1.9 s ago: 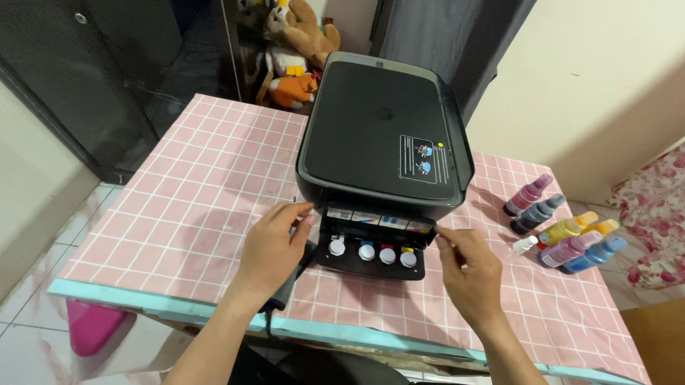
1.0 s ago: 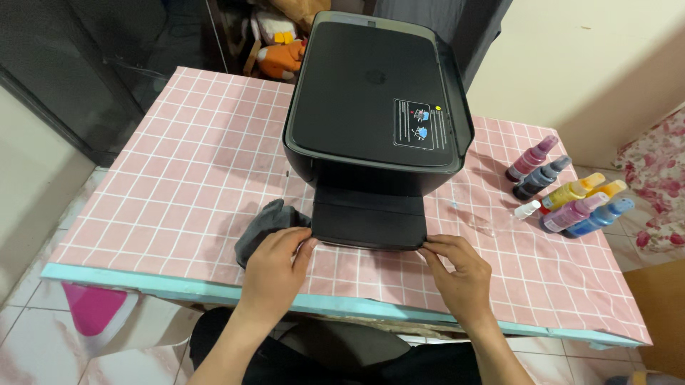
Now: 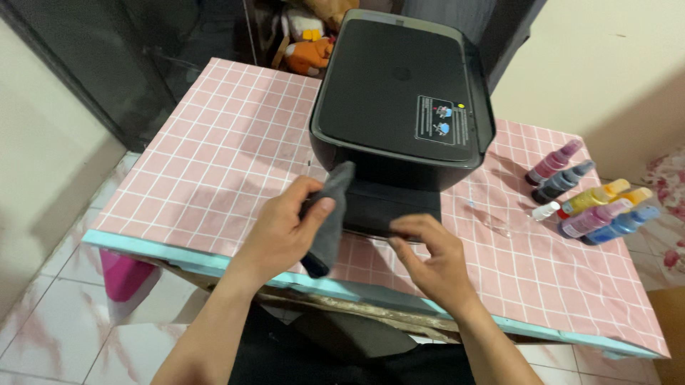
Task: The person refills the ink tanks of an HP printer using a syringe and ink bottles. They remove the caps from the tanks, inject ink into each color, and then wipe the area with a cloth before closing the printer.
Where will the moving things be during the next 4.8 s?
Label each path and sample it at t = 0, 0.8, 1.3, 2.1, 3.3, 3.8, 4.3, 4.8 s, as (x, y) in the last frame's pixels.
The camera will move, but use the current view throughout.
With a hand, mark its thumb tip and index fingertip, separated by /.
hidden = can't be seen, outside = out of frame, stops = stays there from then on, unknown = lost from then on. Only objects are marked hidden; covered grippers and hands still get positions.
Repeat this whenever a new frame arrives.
gray and blue cloth: (330, 219) (433, 256) (418, 209) (374, 184) (351, 186) (422, 201) (406, 222) (367, 207)
left hand: (330, 204)/(326, 200) (419, 213)/(419, 198) (330, 210)/(323, 191) (327, 226)/(324, 209) (296, 209)/(300, 198) (320, 215)/(325, 199) (312, 220)/(322, 203) (301, 215)/(313, 199)
right hand: (391, 242)/(391, 228) (436, 259)/(427, 247) (403, 253)/(414, 213) (360, 229)/(360, 192) (326, 256)/(315, 221) (412, 228)/(420, 197) (394, 259)/(414, 223) (356, 256)/(337, 245)

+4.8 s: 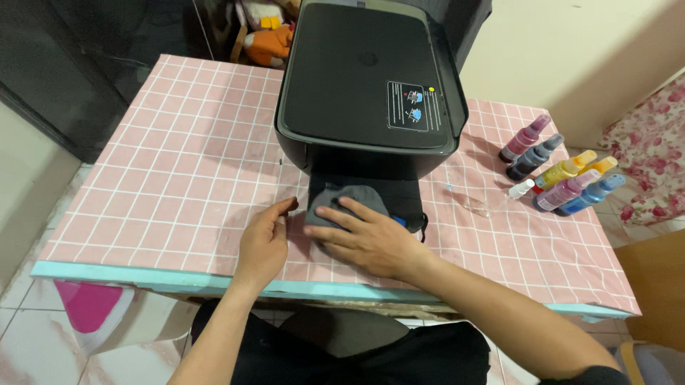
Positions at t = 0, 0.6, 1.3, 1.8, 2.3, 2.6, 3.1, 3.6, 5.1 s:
gray and blue cloth: (351, 211) (419, 232) (470, 220) (470, 207) (429, 209) (385, 204) (419, 218) (428, 208) (415, 227)
left hand: (282, 217)/(293, 199) (292, 213)/(298, 194) (491, 296)/(470, 230) (480, 231)/(472, 217) (391, 148)/(392, 158) (354, 142)/(351, 153) (439, 148)/(425, 160) (454, 132)/(436, 127) (364, 171)/(359, 154)
right hand: (344, 254)/(323, 245) (444, 262)/(413, 237) (496, 212)/(478, 202) (489, 222)/(479, 188) (503, 229)/(493, 207) (518, 228)/(504, 217) (406, 253)/(432, 200) (456, 203)/(459, 188) (504, 221)/(507, 200)

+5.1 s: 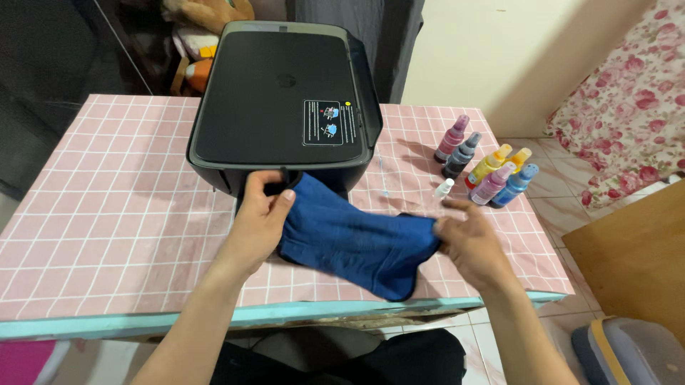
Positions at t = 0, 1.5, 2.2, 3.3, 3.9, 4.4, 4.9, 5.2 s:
gray and blue cloth: (353, 241) (398, 232) (407, 232) (330, 220) (287, 211) (311, 208) (262, 212) (265, 209)
left hand: (291, 192)/(287, 176) (389, 191)/(403, 204) (383, 228)/(372, 214) (266, 235)/(248, 206) (263, 255)/(237, 210) (265, 256)/(241, 212) (258, 254)/(246, 225) (260, 255)/(246, 219)
right hand: (441, 223)/(443, 202) (401, 229)/(409, 196) (441, 212)/(436, 195) (323, 239)/(330, 220) (277, 236)/(266, 212) (295, 236)/(284, 213) (249, 245)/(235, 219) (247, 233)/(237, 209)

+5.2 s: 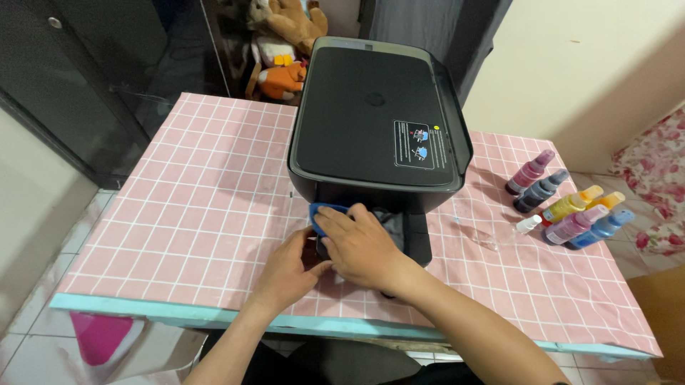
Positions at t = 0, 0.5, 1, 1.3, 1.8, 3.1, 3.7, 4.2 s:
gray and blue cloth: (345, 221) (392, 224) (427, 232) (414, 229) (424, 230) (424, 246) (365, 236) (375, 248)
right hand: (326, 243)/(317, 218) (395, 240)/(380, 223) (428, 245)/(427, 226) (419, 252)/(409, 228) (423, 242)/(423, 218) (427, 256)/(426, 229) (333, 255)/(323, 228) (370, 293)/(351, 279)

